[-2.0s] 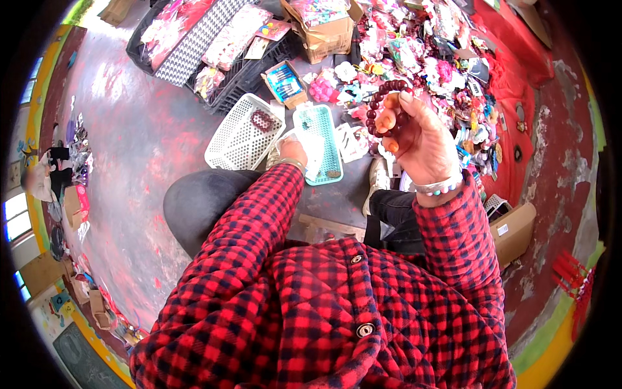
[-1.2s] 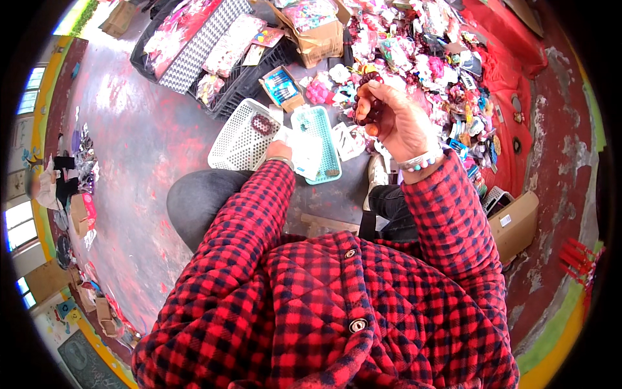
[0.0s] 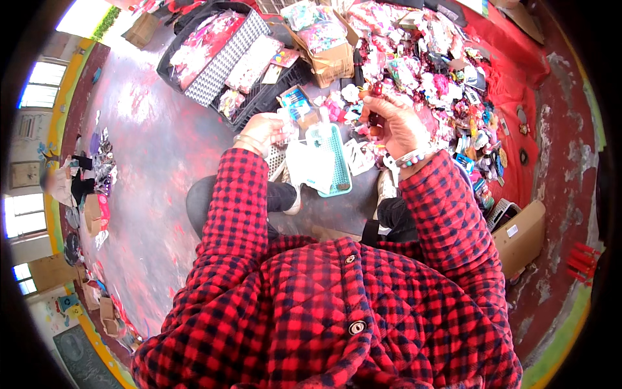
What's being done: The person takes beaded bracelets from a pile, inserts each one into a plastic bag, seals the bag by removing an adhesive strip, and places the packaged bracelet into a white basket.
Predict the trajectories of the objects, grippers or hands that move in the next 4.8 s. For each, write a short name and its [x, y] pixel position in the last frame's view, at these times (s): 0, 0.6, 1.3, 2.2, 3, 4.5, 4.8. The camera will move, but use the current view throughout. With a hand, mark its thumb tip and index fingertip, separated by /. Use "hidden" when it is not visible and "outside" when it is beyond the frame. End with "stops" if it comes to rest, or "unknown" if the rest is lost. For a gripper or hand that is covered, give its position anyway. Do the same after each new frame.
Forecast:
dark red beaded bracelet: [375, 109] [377, 117] [374, 93] [369, 108] hidden [357, 91] [356, 92]
clear plastic bag: [286, 126] [328, 103] [321, 97] [273, 70] [273, 78] [332, 117] [334, 119]
clear plastic bag: hidden hidden hidden [346, 124] [323, 181] hidden hidden
left hand: [284, 120]/[289, 119] [293, 100]/[300, 98] [307, 95]/[312, 96] [257, 87]/[260, 85] [254, 91]/[262, 88] [307, 111]/[318, 108] [307, 112]/[317, 109]
right hand: [368, 98]/[363, 95] [367, 102]/[367, 94] [351, 96]/[354, 90] [355, 111]/[357, 111] [327, 172]/[343, 173] [353, 103]/[352, 93] [352, 104]/[350, 97]

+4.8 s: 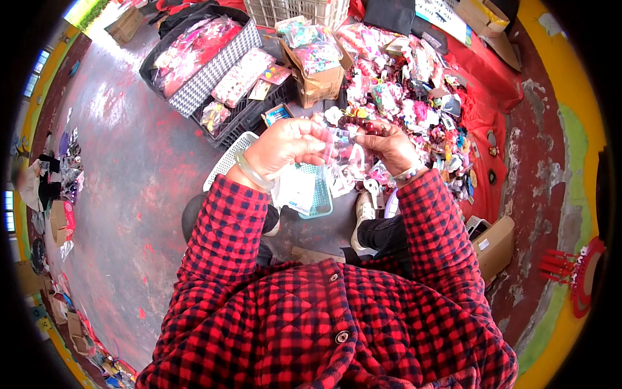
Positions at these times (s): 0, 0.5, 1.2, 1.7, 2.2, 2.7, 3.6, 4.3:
dark red beaded bracelet: [363, 124] [367, 114] [358, 130] [357, 135] [354, 137] [358, 137] [351, 130] [350, 132]
clear plastic bag: [342, 151] [345, 144] [338, 139] [336, 148] [337, 157] [340, 157] [336, 136] [336, 131]
left hand: [321, 143]/[330, 140] [314, 128]/[317, 129] [332, 127]/[335, 127] [332, 140]/[334, 142] [335, 143]/[336, 143] [333, 144]/[336, 144] [331, 147]/[322, 150] [330, 140]/[333, 132]
right hand: [359, 136]/[355, 129] [368, 122]/[366, 117] [341, 139]/[339, 131] [343, 145]/[339, 147] [342, 151]/[340, 146] [344, 151]/[339, 148] [351, 139]/[359, 135] [345, 143]/[348, 136]

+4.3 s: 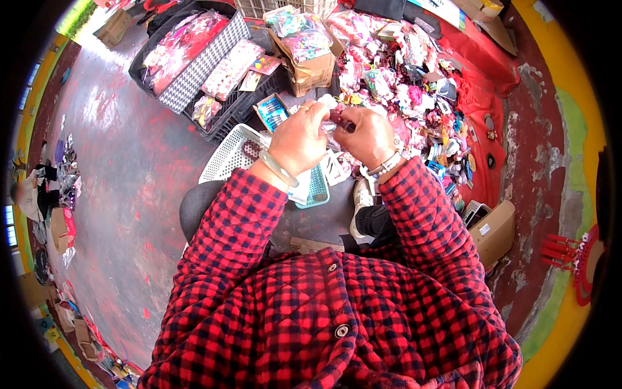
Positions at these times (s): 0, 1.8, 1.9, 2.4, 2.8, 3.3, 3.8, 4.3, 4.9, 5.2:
dark red beaded bracelet: [342, 118] hidden hidden [343, 116] [337, 128] [313, 117] [330, 121] [328, 119] [342, 132] [352, 149]
clear plastic bag: [328, 117] [315, 97] [315, 97] [301, 103] [302, 107] hidden hidden hidden [339, 130] [349, 143]
left hand: [322, 126]/[324, 118] [327, 122]/[324, 118] [328, 123]/[324, 119] [307, 109]/[301, 111] [310, 121]/[307, 117] [323, 120]/[316, 116] [316, 122]/[309, 118] [316, 119]/[311, 117] [327, 134]/[324, 129] [328, 133]/[324, 131]
right hand: [337, 128]/[340, 121] [338, 119]/[341, 120] [338, 118]/[342, 120] [343, 121]/[337, 104] [344, 119]/[339, 111] [320, 129]/[316, 104] [332, 128]/[329, 117] [333, 126]/[332, 117] [343, 127]/[350, 126] [346, 125]/[348, 127]

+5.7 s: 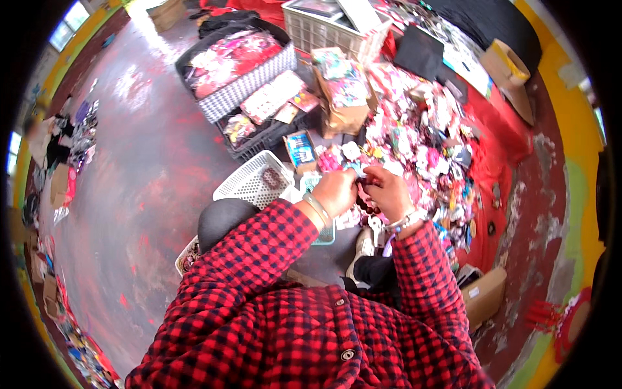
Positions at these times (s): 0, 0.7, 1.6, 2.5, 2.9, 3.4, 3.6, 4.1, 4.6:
dark red beaded bracelet: [366, 197] [366, 197] [367, 190] [366, 189] [363, 189] [365, 191] [366, 188] [367, 196] [358, 188]
left hand: [354, 183]/[353, 182] [357, 183]/[355, 182] [351, 175]/[348, 172] [352, 177]/[349, 174] [355, 175]/[350, 174] [358, 181]/[352, 178] [355, 175]/[351, 173] [360, 179]/[356, 179] [359, 164]/[354, 161]
right hand: [367, 186]/[364, 176] [365, 182]/[368, 180] [370, 174]/[372, 168] [369, 176]/[370, 175] [365, 174]/[364, 169] [366, 174]/[368, 168] [370, 171]/[361, 171] [366, 179]/[364, 180] [380, 174]/[373, 170]

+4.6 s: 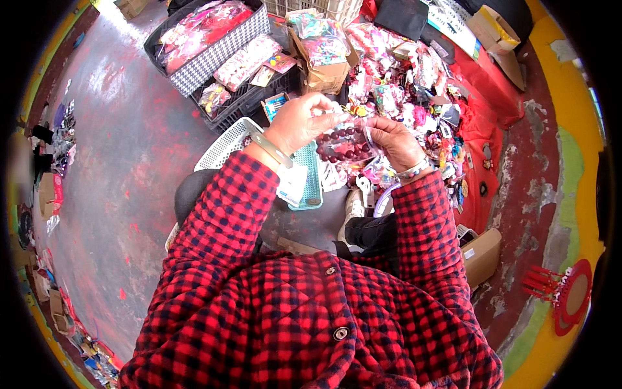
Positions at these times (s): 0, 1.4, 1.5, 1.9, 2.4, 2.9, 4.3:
dark red beaded bracelet: [342, 145] [342, 166] [344, 167] [340, 169] [340, 179] [337, 178] [334, 159]
clear plastic bag: [344, 139] [347, 159] [348, 161] [346, 163] [342, 175] [339, 174] [337, 153]
left hand: [341, 118]/[336, 116] [357, 151]/[364, 145] [358, 154]/[365, 148] [355, 151]/[361, 147] [359, 159]/[361, 159] [353, 154]/[355, 156] [342, 128]/[344, 126]
right hand: [366, 130]/[357, 125] [367, 150]/[364, 144] [367, 155]/[365, 148] [365, 146]/[362, 147] [360, 164]/[361, 157] [352, 163]/[354, 158] [354, 136]/[355, 134]

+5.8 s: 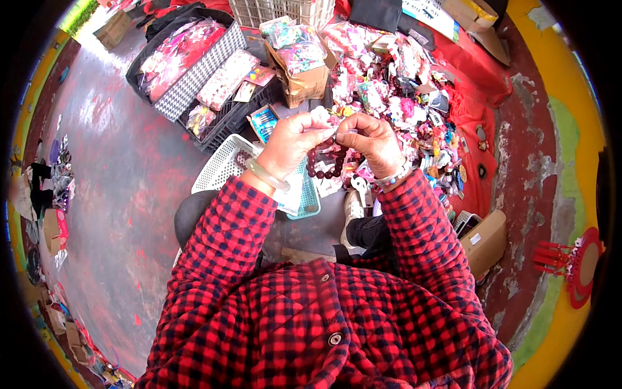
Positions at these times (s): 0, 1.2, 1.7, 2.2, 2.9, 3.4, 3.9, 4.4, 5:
dark red beaded bracelet: [326, 159] [334, 162] [333, 155] [334, 151] [330, 160] [337, 158] [333, 150] [341, 148] [348, 137]
clear plastic bag: [327, 153] [333, 154] [332, 147] [334, 144] [330, 153] [336, 150] [333, 145] [341, 139] [351, 127]
left hand: [326, 132]/[330, 131] [323, 128]/[328, 126] [319, 125]/[324, 123] [318, 124]/[323, 121] [323, 132]/[324, 131] [322, 118]/[331, 126] [318, 120]/[325, 124] [322, 121]/[329, 123] [312, 109]/[321, 116]
right hand: [340, 139]/[341, 136] [347, 122]/[343, 127] [344, 126]/[342, 126] [347, 122]/[345, 120] [340, 126]/[336, 124] [350, 119]/[347, 120] [347, 119]/[341, 115] [359, 112]/[351, 110] [375, 105]/[366, 102]

